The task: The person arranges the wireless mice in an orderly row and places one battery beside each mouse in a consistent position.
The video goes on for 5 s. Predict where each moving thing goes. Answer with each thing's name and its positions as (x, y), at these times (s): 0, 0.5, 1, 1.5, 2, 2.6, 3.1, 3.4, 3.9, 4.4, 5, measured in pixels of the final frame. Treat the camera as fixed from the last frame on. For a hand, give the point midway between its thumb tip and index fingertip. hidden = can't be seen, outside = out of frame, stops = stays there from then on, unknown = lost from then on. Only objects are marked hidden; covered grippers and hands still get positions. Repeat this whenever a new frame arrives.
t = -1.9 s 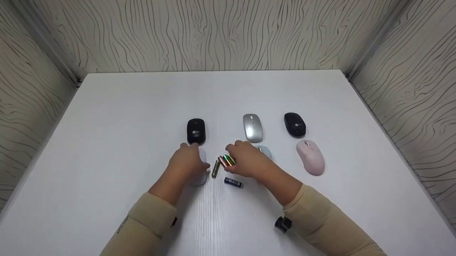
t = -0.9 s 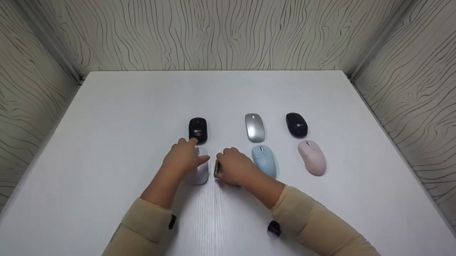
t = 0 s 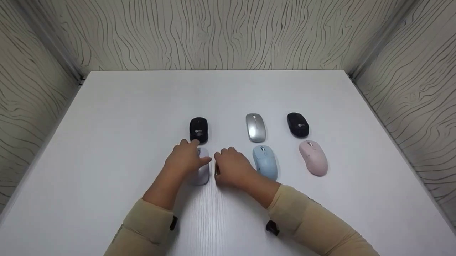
green and gold battery: (217, 169) (220, 162) (219, 150) (218, 136) (215, 128) (211, 128) stops
left hand: (210, 156) (209, 155) (203, 142) (199, 129) (199, 127) (200, 131) stops
right hand: (225, 174) (225, 170) (226, 160) (226, 143) (222, 137) (218, 139) (216, 132) (220, 135) (220, 143) (218, 165) (216, 171)

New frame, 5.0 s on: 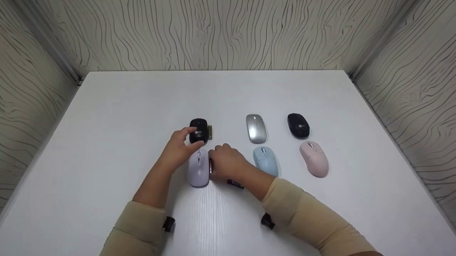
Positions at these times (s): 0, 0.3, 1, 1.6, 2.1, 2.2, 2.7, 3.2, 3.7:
red battery: (211, 166) (211, 167) (219, 155) (240, 133) (264, 124) (265, 124) (269, 127) (267, 127) (266, 129)
left hand: (205, 141) (205, 142) (206, 137) (217, 130) (232, 129) (236, 129) unknown
right hand: (217, 172) (218, 173) (227, 162) (244, 142) (268, 135) (270, 135) (275, 136) (272, 135) (270, 135)

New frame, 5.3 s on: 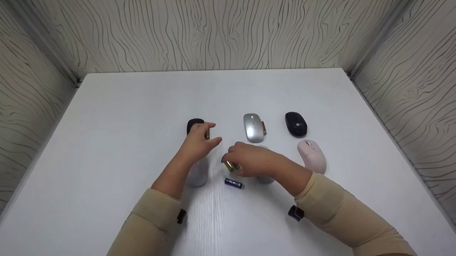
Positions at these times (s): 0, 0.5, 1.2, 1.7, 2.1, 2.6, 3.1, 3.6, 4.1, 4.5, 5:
dark blue battery: (233, 183) (233, 183) (232, 184) (232, 183) (231, 184) (235, 172) (257, 144) (286, 126) (307, 119) stops
left hand: (224, 137) (224, 141) (225, 142) (226, 142) (226, 143) (226, 139) (238, 135) (252, 134) (253, 137) (254, 142) (254, 144)
right hand: (237, 174) (238, 190) (239, 189) (239, 189) (239, 190) (242, 179) (261, 154) (289, 135) (312, 128) stops

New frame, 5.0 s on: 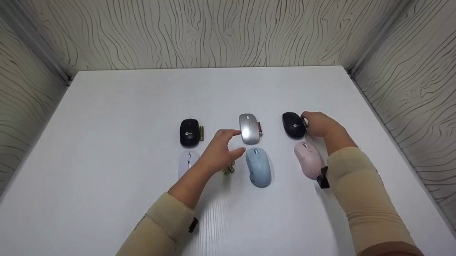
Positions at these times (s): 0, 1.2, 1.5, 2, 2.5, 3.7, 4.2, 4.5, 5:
left hand: (249, 146) (248, 147) (247, 147) (246, 147) (245, 147) (223, 144) (215, 145) (210, 146) (212, 150)
right hand: (309, 130) (315, 129) (314, 131) (315, 130) (316, 132) (276, 130) (249, 145) (239, 152) (235, 162)

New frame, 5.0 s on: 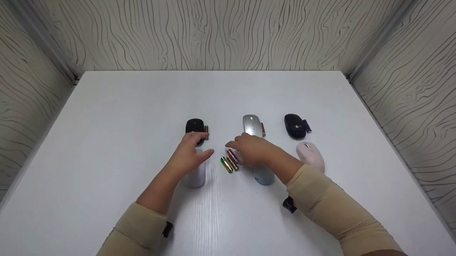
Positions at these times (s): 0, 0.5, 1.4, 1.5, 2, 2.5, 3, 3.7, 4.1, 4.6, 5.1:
red battery: (233, 156) (233, 156) (252, 143) (258, 141) (292, 135) (316, 136) (325, 145) (325, 153) (324, 154) hidden hidden
left hand: (217, 149) (218, 150) (222, 146) (222, 146) (225, 147) (234, 148) (250, 152) (265, 158) (264, 158) (256, 155) (242, 150)
right hand: (238, 161) (238, 162) (257, 154) (263, 152) (295, 143) (320, 145) (328, 154) (325, 162) (323, 160) (327, 154) (305, 144)

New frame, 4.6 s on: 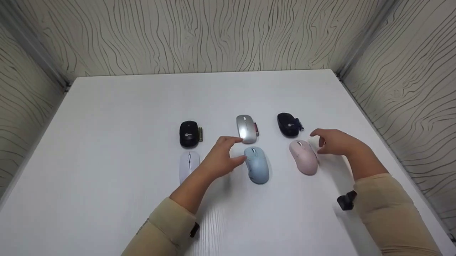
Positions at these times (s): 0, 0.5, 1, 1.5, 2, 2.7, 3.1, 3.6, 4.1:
green and gold battery: (228, 165) (228, 165) (228, 165) (228, 165) (228, 165) (227, 164) (230, 159) (245, 150) (266, 147)
left hand: (250, 154) (236, 150) (226, 147) (221, 148) (219, 151) (219, 151) unknown
right hand: (319, 151) (298, 142) (260, 149) (238, 161) (233, 169) (234, 170) (238, 167) (250, 159) (269, 157)

